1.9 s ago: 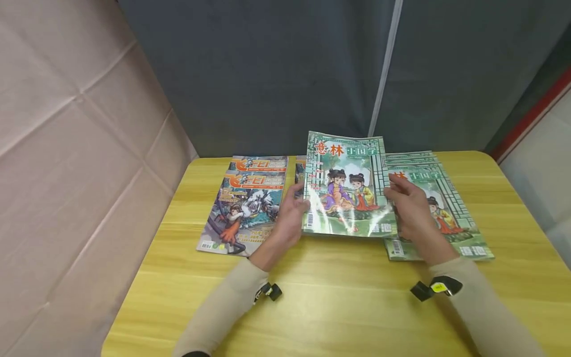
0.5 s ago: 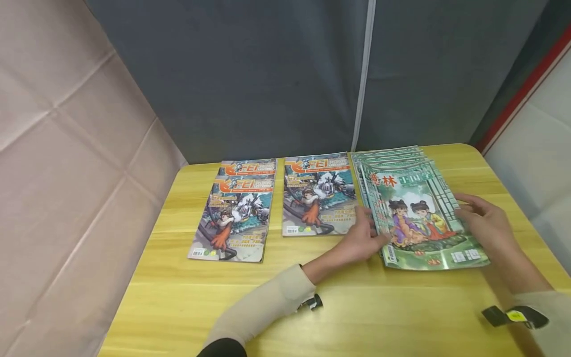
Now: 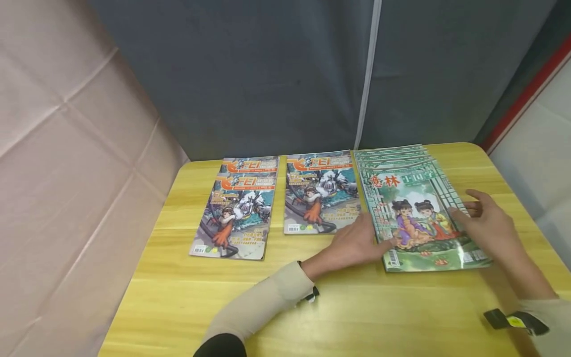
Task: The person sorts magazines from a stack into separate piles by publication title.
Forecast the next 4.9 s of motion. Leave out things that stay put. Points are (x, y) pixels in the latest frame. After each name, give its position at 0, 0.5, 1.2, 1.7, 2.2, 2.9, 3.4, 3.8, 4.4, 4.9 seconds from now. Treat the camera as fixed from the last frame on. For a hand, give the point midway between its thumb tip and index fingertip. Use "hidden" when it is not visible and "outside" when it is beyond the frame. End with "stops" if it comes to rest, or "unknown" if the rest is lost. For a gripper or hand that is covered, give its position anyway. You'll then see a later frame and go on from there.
left hand: (388, 226) (386, 234) (384, 233) (329, 198) (290, 198) (289, 197) (284, 192) (296, 200) (289, 198) (280, 203)
right hand: (465, 199) (455, 208) (446, 206) (398, 197) (358, 203) (347, 206) (350, 202) (351, 203) (358, 195) (357, 190)

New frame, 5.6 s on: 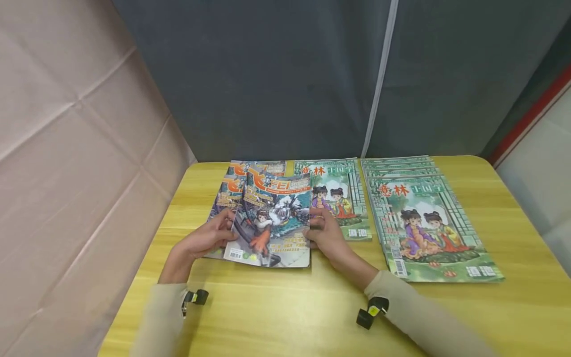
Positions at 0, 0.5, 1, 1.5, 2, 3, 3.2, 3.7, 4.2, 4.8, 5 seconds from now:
comic magazine with an orange title: (272, 218) (246, 226) (233, 233) stops
green magazine with two girls on the cover: (332, 199) (332, 199) (332, 199) (332, 199) (332, 199) (332, 199) (329, 197) (327, 199) (325, 199) (349, 185) (371, 194)
left hand: (235, 231) (209, 238) (199, 233) (203, 237) (204, 226) (289, 201) (296, 203) (291, 198) (291, 200) (309, 194) (330, 197)
right hand: (306, 223) (279, 233) (265, 237) (266, 237) (288, 226) (359, 200) (359, 201) (354, 202) (351, 203) (390, 187) (415, 184)

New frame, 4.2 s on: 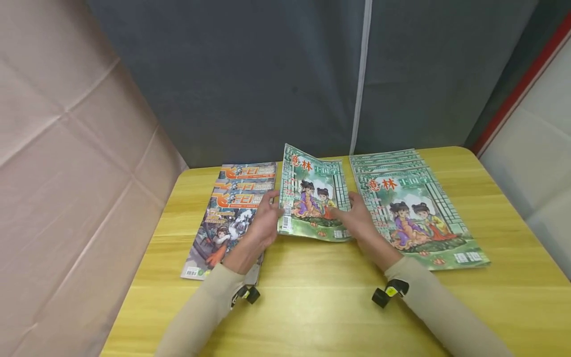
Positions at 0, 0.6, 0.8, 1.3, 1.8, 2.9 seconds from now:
green magazine with two girls on the cover: (315, 196) (336, 182) (358, 189) (400, 209) (415, 218) hidden
left hand: (282, 200) (298, 192) (319, 194) (358, 211) (373, 223) unknown
right hand: (341, 199) (377, 181) (400, 176) (440, 186) (453, 194) unknown

